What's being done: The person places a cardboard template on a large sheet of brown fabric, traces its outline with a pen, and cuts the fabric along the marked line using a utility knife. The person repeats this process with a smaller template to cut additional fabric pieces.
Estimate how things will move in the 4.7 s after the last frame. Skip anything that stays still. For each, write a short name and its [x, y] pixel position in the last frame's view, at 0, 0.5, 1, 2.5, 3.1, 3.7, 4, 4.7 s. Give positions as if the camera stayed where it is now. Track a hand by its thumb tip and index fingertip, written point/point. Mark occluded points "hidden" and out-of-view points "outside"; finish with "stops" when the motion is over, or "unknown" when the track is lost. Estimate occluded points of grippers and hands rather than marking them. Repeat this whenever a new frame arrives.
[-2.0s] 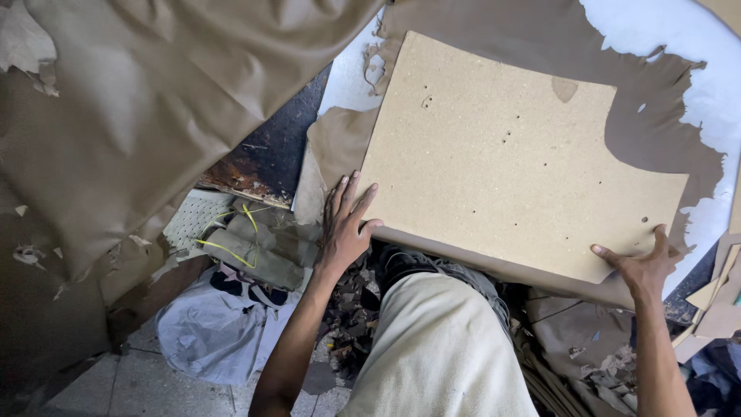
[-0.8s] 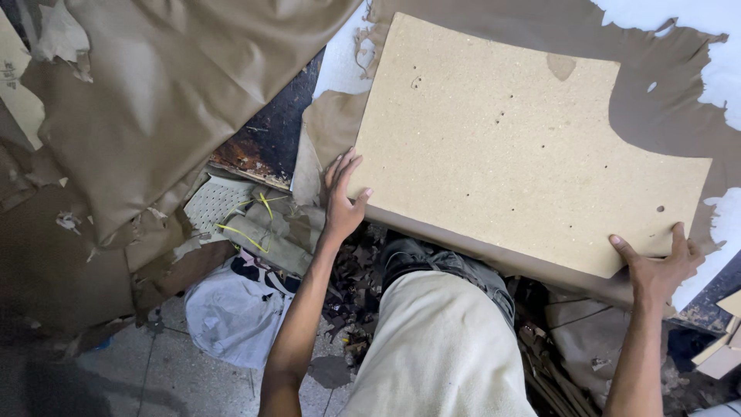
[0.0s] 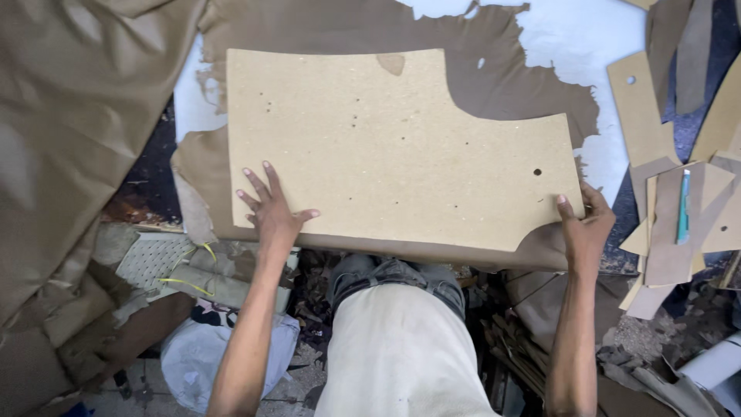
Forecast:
large tan cardboard template: [388, 151] [323, 180] [355, 147] [374, 162] [262, 260] [241, 280] [260, 291] [357, 162]
left hand: [320, 216]/[264, 165] [304, 223]/[255, 155] [310, 227]/[257, 156] [282, 227]/[229, 159] [178, 390]/[196, 379] [142, 400]/[173, 398] outside/[171, 407] [274, 217]/[221, 150]
right hand: [554, 198]/[575, 181] [398, 323]/[398, 301] [456, 256]/[460, 231] [537, 203]/[541, 208] outside/[248, 397] outside outside [445, 264]/[453, 238]

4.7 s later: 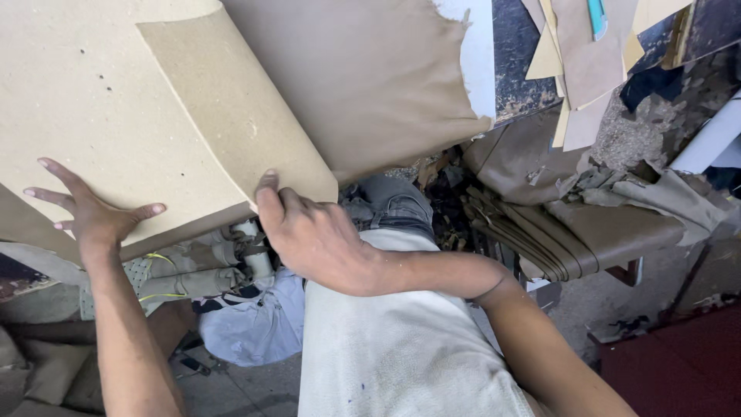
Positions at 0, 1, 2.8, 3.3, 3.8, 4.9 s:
large tan cardboard template: [168, 116] [153, 73] [214, 149] [209, 149] [194, 147] [149, 104]
ragged-edged brown leather hide: [353, 75] [353, 75] hidden hidden [337, 120] hidden
left hand: [161, 208]/[35, 171] [308, 197]/[282, 176] [318, 204]/[307, 190] [313, 201]/[300, 188] [311, 210]/[289, 193] [303, 181]/[286, 172]
right hand: [285, 209]/[275, 175] [267, 199]/[273, 166] unknown

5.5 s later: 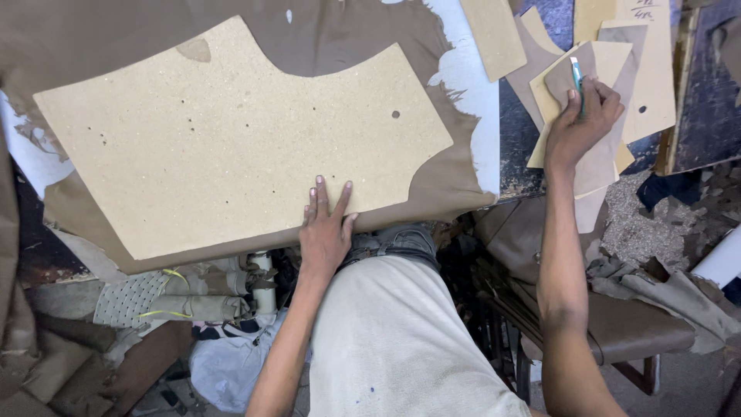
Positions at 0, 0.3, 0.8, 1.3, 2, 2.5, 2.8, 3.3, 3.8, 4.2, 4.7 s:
teal utility knife: [578, 83] [578, 76] outside outside [24, 86] [236, 13] [240, 21] [238, 39] [314, 78] [418, 44] [415, 44]
left hand: [352, 214]/[344, 183] [257, 189]/[219, 161] [217, 162]/[125, 122] [232, 167]/[148, 124] [232, 174]/[166, 135] [232, 167]/[156, 140] [313, 137]/[271, 68] [328, 128]/[270, 58] [320, 135]/[271, 61] [316, 135]/[263, 66] [409, 154]/[388, 98]
right hand: [576, 97]/[583, 81] [589, 92]/[591, 76] outside [97, 87]/[87, 76] [147, 87]/[118, 76] [322, 18]/[298, 9] [309, 40]/[303, 29] [296, 74]/[293, 50] [370, 104]/[346, 85] [438, 85]/[410, 68] [458, 73]/[440, 57]

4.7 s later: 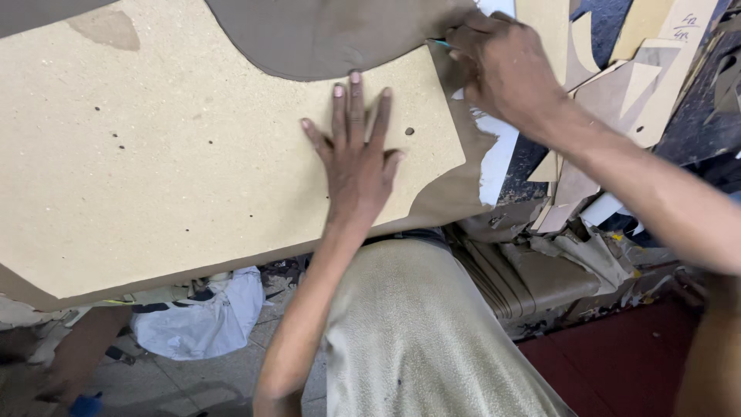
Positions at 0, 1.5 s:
teal utility knife: [445, 45] [262, 153]
left hand: [400, 152]/[384, 87] [126, 196]/[32, 199]
right hand: [474, 65]/[456, 40] [283, 161]/[268, 155]

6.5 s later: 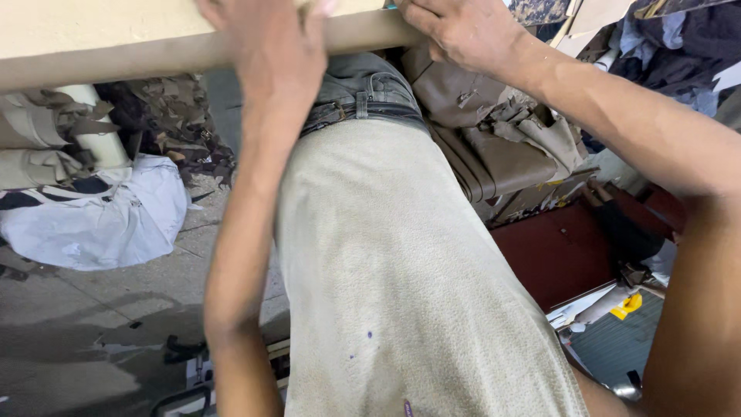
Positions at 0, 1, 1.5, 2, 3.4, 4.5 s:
large tan cardboard template: [139, 17] [139, 17] [139, 17] [139, 17] hidden outside
teal utility knife: [391, 5] outside hidden hidden outside outside
left hand: [319, 13]/outside [369, 3]/outside [366, 9]/outside [202, 0]/outside outside unknown
right hand: [436, 44]/[406, 3] outside unknown

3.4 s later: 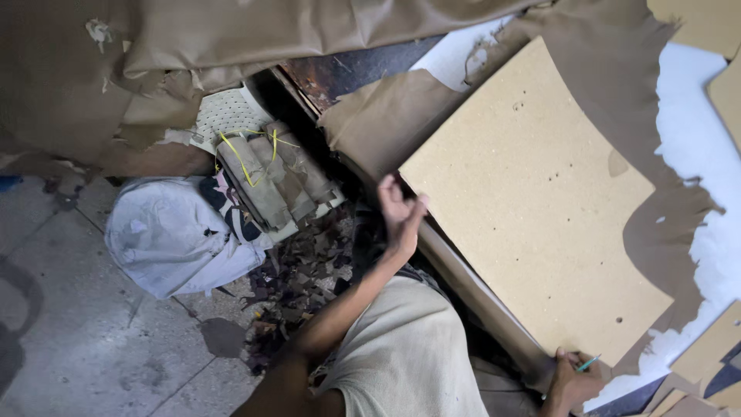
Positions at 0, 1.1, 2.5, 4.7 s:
large tan cardboard template: [544, 208] [140, 18] outside outside
teal utility knife: [587, 364] [581, 369] [556, 375] [562, 396]
ragged-edged brown leather hide: [619, 116] [619, 116] [544, 245] [547, 242]
large creased brown leather sheet: [243, 29] [243, 29] [243, 29] [606, 14]
left hand: [426, 203]/[405, 184] outside [409, 180]/[426, 155] outside/[737, 7]
right hand: [561, 343]/[576, 349] [567, 335]/[585, 356] [564, 356]/[555, 364] [596, 394]/[586, 370]

